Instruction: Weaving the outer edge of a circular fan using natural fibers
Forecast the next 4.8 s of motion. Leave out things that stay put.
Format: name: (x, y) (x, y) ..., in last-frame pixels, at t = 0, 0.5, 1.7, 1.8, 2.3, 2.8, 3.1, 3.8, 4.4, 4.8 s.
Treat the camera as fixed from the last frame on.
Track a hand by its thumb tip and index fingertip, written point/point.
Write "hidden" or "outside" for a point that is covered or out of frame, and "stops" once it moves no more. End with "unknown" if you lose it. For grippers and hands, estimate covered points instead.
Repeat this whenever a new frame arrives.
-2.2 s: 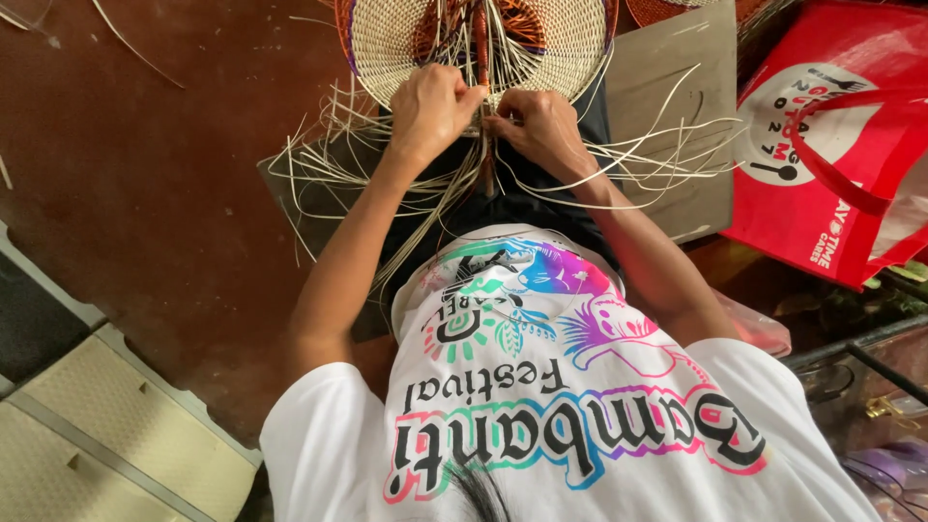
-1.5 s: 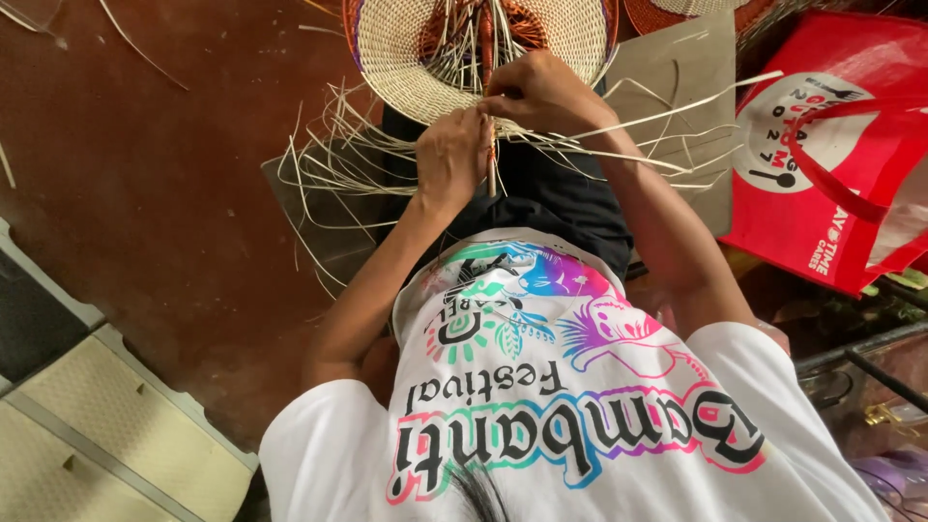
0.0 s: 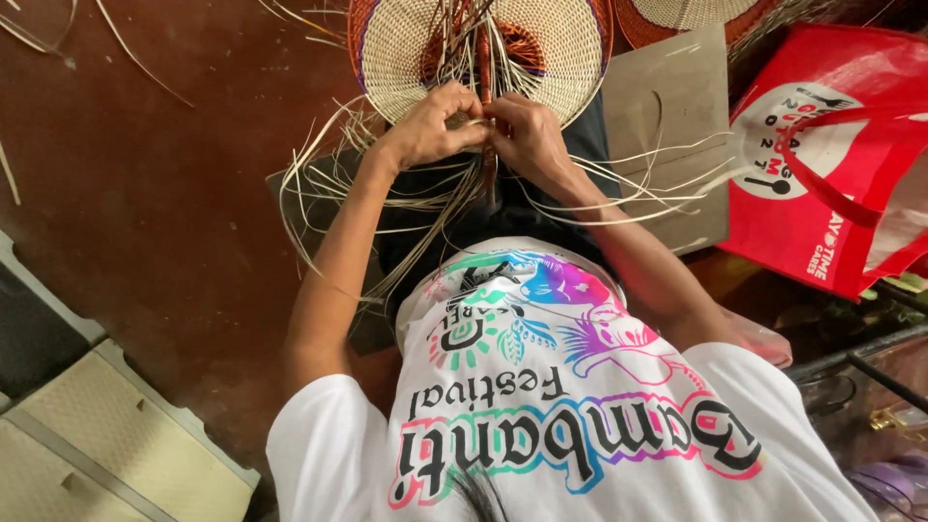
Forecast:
left hand: (484, 134)/(469, 133) (498, 132)/(471, 124) (502, 144)/(483, 103) (507, 150)/(481, 104) (469, 121)/(463, 119) (326, 118)/(314, 131) (436, 138)/(406, 53) (477, 125)/(464, 120) (459, 136)/(457, 142) (456, 138)/(452, 146)
right hand: (489, 130)/(483, 115) (736, 56)/(719, 58) (503, 138)/(503, 140) (508, 133)/(506, 135) (499, 135)/(499, 134) (497, 138)/(488, 125) (494, 138)/(488, 127) (497, 140)/(492, 127) (505, 144)/(511, 150) (510, 145)/(515, 149)

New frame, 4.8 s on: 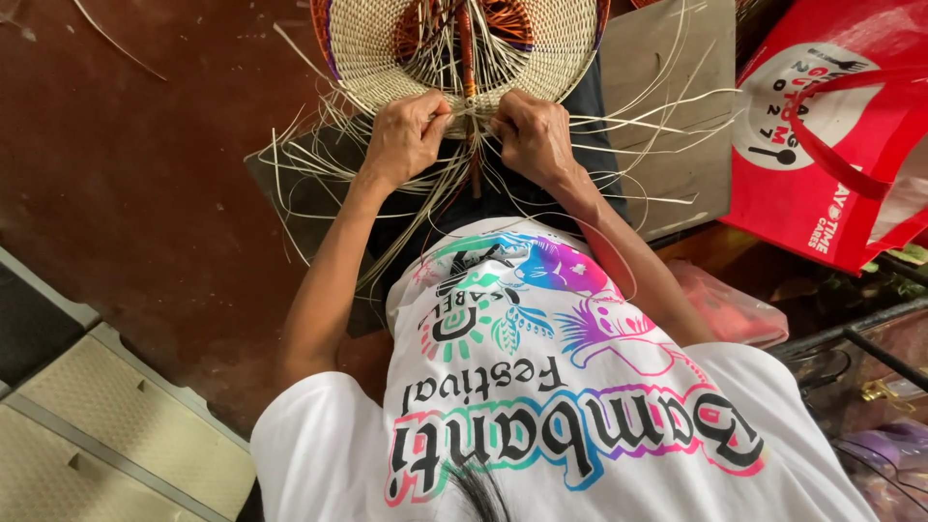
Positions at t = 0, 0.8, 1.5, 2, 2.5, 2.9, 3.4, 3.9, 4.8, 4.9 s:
left hand: (447, 116)/(442, 126) (459, 107)/(458, 108) (455, 109)/(438, 124) (455, 110)/(439, 116) (474, 101)/(474, 109) (492, 111)/(492, 114) (481, 95)/(482, 115) (479, 101)/(485, 83) (479, 103)/(487, 91) (483, 105)/(485, 104)
right hand: (505, 123)/(510, 128) (487, 133)/(490, 132) (502, 129)/(506, 132) (497, 124)/(505, 130) (506, 124)/(507, 131) (509, 40)/(518, 55) (486, 108)/(484, 107) (496, 108)/(491, 99) (493, 99)/(489, 88) (492, 99)/(489, 88)

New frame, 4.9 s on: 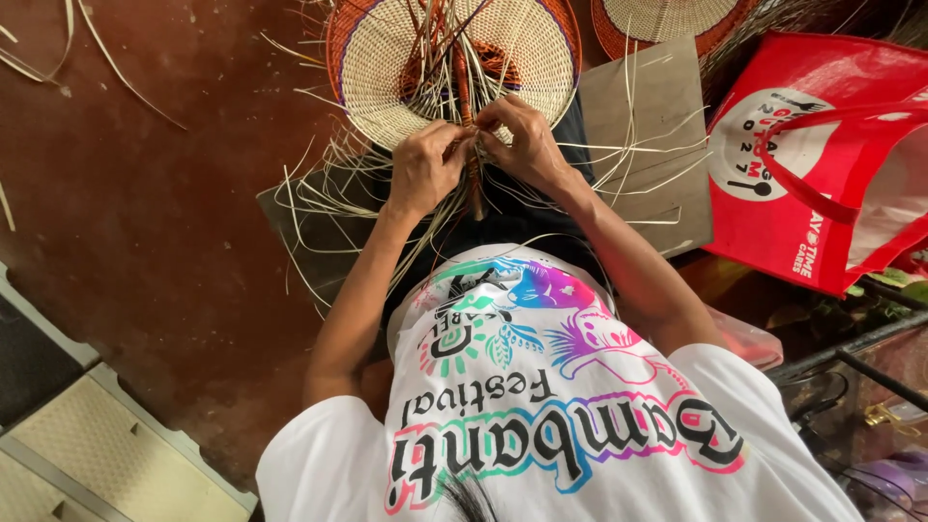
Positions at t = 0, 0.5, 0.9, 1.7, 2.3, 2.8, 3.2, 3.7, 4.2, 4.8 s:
left hand: (473, 138)/(475, 137) (472, 131)/(468, 143) (492, 126)/(484, 140) (479, 148)/(482, 140) (440, 122)/(431, 127) (445, 121)/(432, 130) (480, 178)/(468, 189) (483, 180)/(462, 194) (477, 175)/(458, 198) (468, 179)/(460, 183)
right hand: (481, 133)/(478, 124) (493, 138)/(479, 141) (719, 51)/(687, 73) (496, 150)/(495, 144) (527, 160)/(520, 164) (530, 188)/(519, 185) (515, 173)/(519, 177) (485, 218)/(501, 230) (473, 234)/(483, 236) (493, 153)/(487, 155)

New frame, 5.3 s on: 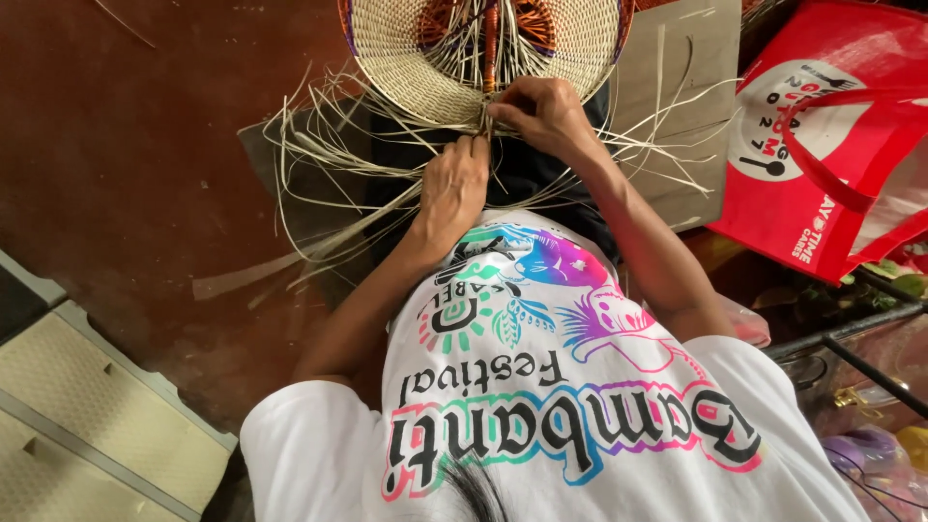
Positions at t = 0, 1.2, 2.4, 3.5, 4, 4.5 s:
left hand: (474, 153)/(477, 146) (457, 106)/(450, 116) (493, 141)/(500, 133) (475, 112)/(470, 116) (465, 110)/(457, 124) (514, 83)/(509, 97)
right hand: (492, 111)/(500, 108) (481, 131)/(499, 118) (418, 117)/(415, 114) (521, 115)/(519, 110) (526, 109)/(535, 120) (531, 123)/(522, 121)

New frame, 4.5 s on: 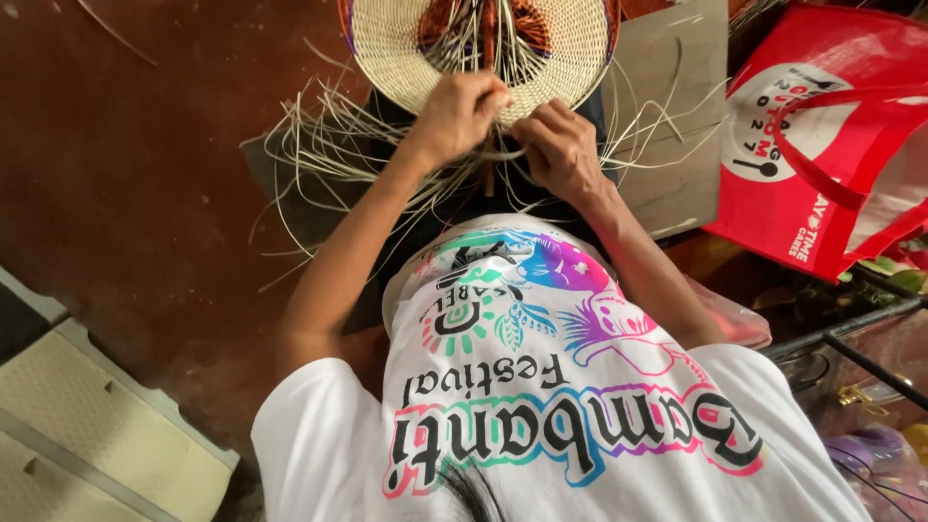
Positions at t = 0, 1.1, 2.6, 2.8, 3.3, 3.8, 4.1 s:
left hand: (507, 96)/(503, 109) (492, 97)/(487, 122) (497, 120)/(493, 123) (505, 121)/(501, 127) (466, 106)/(452, 104) (491, 136)/(476, 149) (502, 150)/(471, 157)
right hand: (524, 134)/(515, 132) (491, 122)/(498, 121) (580, 95)/(557, 99) (502, 153)/(517, 158) (522, 157)/(537, 169) (525, 175)/(531, 182) (491, 222)/(495, 215)

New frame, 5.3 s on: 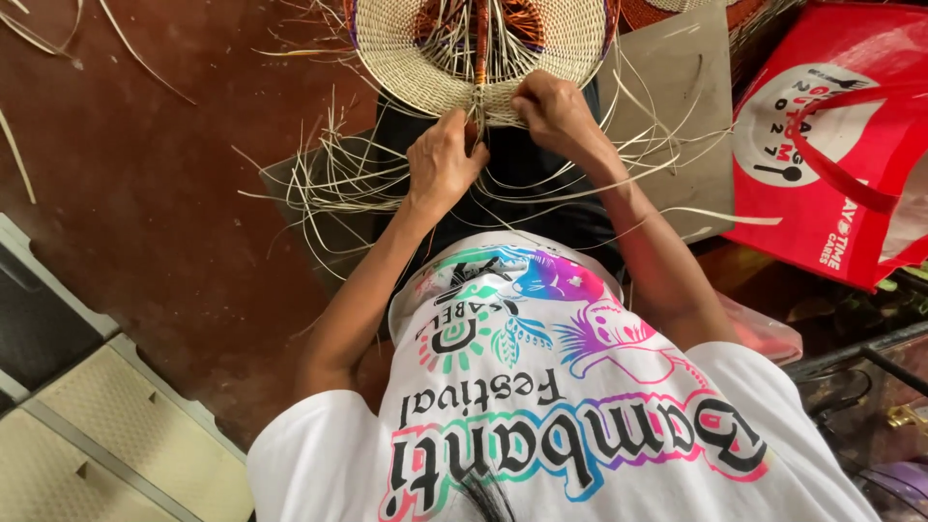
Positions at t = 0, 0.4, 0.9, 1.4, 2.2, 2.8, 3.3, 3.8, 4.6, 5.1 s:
left hand: (476, 140)/(461, 125) (472, 146)/(461, 137) (470, 147)/(478, 139) (459, 118)/(448, 109) (450, 124)/(438, 127) (473, 130)/(455, 129) (468, 126)/(460, 130) (482, 138)/(483, 140) (479, 125)/(465, 118) (487, 125)/(478, 95)
right hand: (516, 104)/(516, 105) (506, 105)/(504, 107) (481, 113)/(491, 108) (472, 131)/(495, 110) (473, 141)/(494, 114) (484, 144)/(490, 113) (515, 121)/(524, 121) (388, 109)/(416, 119) (489, 117)/(480, 113) (885, 11)/(869, 9)

